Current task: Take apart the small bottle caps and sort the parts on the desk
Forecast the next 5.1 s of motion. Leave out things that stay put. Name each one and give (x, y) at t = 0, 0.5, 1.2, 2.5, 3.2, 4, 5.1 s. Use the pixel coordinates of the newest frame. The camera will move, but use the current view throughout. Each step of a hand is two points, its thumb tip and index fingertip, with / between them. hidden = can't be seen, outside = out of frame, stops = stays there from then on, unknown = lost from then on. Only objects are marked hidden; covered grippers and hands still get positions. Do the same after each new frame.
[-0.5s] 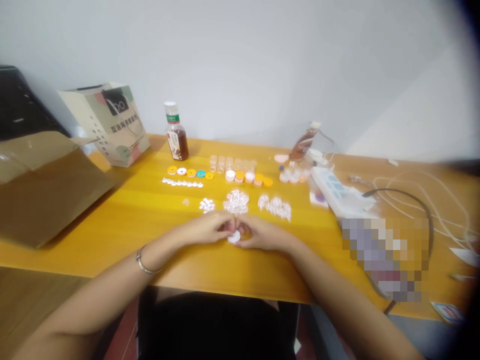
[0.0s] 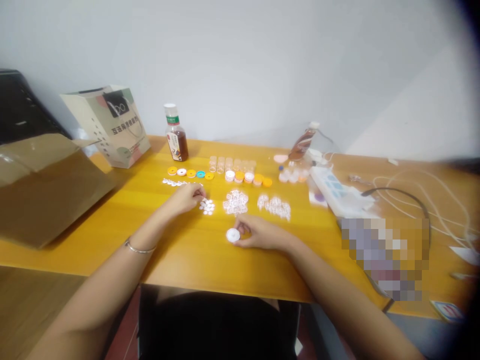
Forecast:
left hand: (199, 198)/(204, 198) (201, 198)/(205, 200) (238, 236)/(240, 234) (225, 215)/(225, 215) (208, 206)/(207, 207) (233, 237)/(233, 231) (231, 235)/(228, 230)

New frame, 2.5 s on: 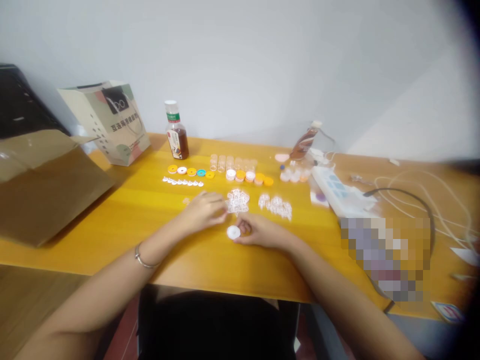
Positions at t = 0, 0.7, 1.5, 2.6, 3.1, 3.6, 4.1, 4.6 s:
left hand: (226, 214)/(225, 214) (208, 205)/(207, 206) (233, 237)/(233, 230) (231, 235)/(228, 230) (230, 234)/(229, 228) (232, 234)/(229, 227) (233, 227)/(230, 229) (231, 227)/(227, 229)

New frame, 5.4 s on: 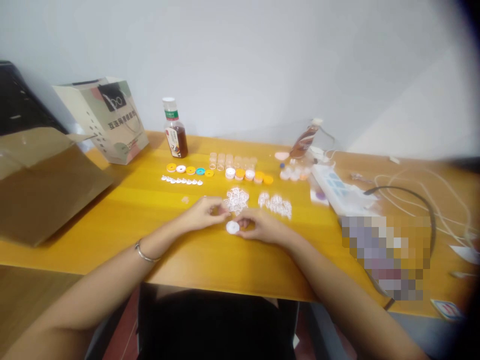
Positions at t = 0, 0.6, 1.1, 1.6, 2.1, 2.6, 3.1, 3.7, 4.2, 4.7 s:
white disc with center hole: (233, 227) (233, 228) (232, 228) (232, 227) (235, 222) (204, 175) (200, 170) stops
left hand: (226, 214)/(226, 215) (179, 198)/(176, 199) (184, 201)/(179, 201) (214, 209)/(213, 213) (230, 226)/(234, 229) (201, 178)/(200, 179) (198, 171)/(197, 173) (213, 181)/(214, 182) (235, 233)/(235, 231) (236, 235)/(236, 236)
right hand: (240, 233)/(235, 227) (240, 234)/(235, 227) (239, 234)/(235, 227) (240, 233)/(234, 226) (239, 229)/(236, 221) (240, 217)/(236, 210) (242, 214)/(238, 210) (249, 204)/(245, 203) unknown

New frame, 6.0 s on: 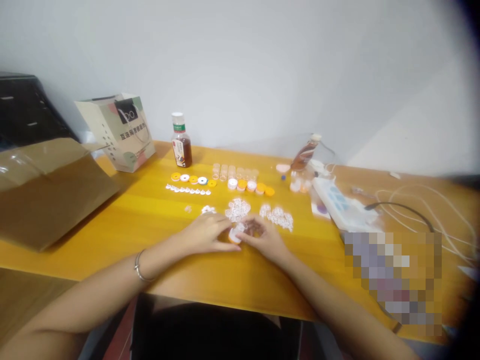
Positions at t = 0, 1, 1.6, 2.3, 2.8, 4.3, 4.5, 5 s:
white cap: (235, 236) (238, 242) (237, 243) (237, 241) (238, 242) (235, 245) (235, 245) (237, 250)
clear cap insert with white valve: (240, 229) (243, 236) (242, 237) (242, 236) (244, 237) (243, 239) (242, 240) (244, 247)
clear plastic ring: hidden hidden hidden (247, 234) (250, 235) (248, 235) (248, 236) (252, 172)
left hand: (238, 249)/(228, 235) (241, 251)/(234, 246) (241, 252)/(233, 245) (239, 251)/(232, 244) (241, 252)/(237, 245) (236, 253)/(233, 246) (235, 254)/(232, 247) (235, 261)/(238, 252)
right hand: (237, 234)/(239, 226) (243, 241)/(242, 222) (242, 241)/(242, 227) (242, 242)/(243, 224) (249, 241)/(243, 236) (241, 242)/(241, 234) (243, 242)/(242, 237) (253, 175)/(257, 171)

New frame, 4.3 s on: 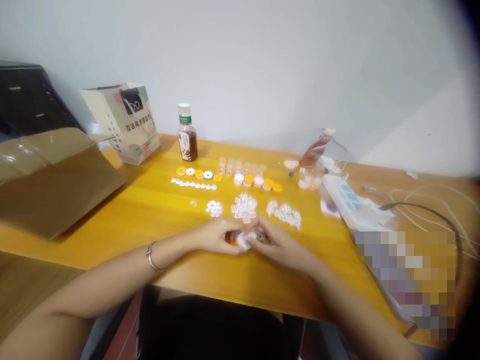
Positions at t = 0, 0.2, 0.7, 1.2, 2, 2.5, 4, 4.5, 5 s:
white cap: (244, 242) (244, 242) (245, 247) (244, 247) (242, 224) (239, 224) (245, 245) stops
clear cap insert with white valve: (251, 236) (251, 237) (252, 244) (251, 245) (244, 213) (246, 206) (247, 208) (253, 217) (249, 215)
clear plastic ring: (257, 233) (257, 234) (261, 168) (251, 169) hidden hidden hidden hidden hidden
left hand: (244, 250)/(240, 243) (242, 251)/(239, 244) (242, 259)/(246, 250) (242, 258)/(245, 248) (244, 229)/(246, 226) (244, 239)/(244, 235) (251, 214)/(251, 198) (247, 223)/(256, 211) (242, 220)/(252, 212)
right hand: (250, 240)/(249, 231) (252, 240)/(251, 235) (263, 171)/(266, 167) (250, 172)/(251, 167) (244, 216)/(243, 218) (263, 195)/(261, 200) (252, 211)/(253, 211) (256, 213)/(256, 213) (252, 215)/(249, 213)

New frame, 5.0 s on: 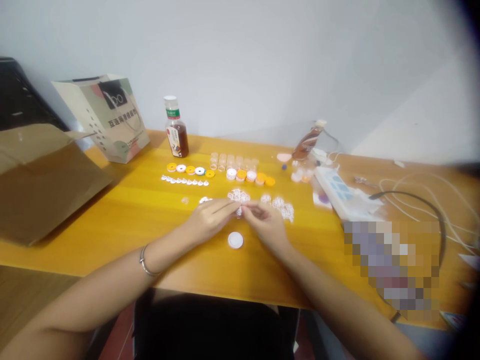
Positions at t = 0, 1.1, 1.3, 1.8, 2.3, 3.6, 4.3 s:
clear cap insert with white valve: (239, 210) (235, 205) (236, 205) (222, 187) (227, 193) (241, 214) (240, 214)
left hand: (233, 214)/(242, 206) (236, 210)/(238, 200) (236, 210)/(238, 202) (224, 192)/(225, 185) (230, 198)/(230, 190) (239, 213)/(242, 217) (242, 214)/(239, 223)
right hand: (242, 209)/(240, 208) (243, 218)/(242, 212) (244, 214)/(245, 215) (258, 198)/(255, 199) (251, 208)/(250, 210) (241, 220)/(240, 214) (243, 210)/(246, 219)

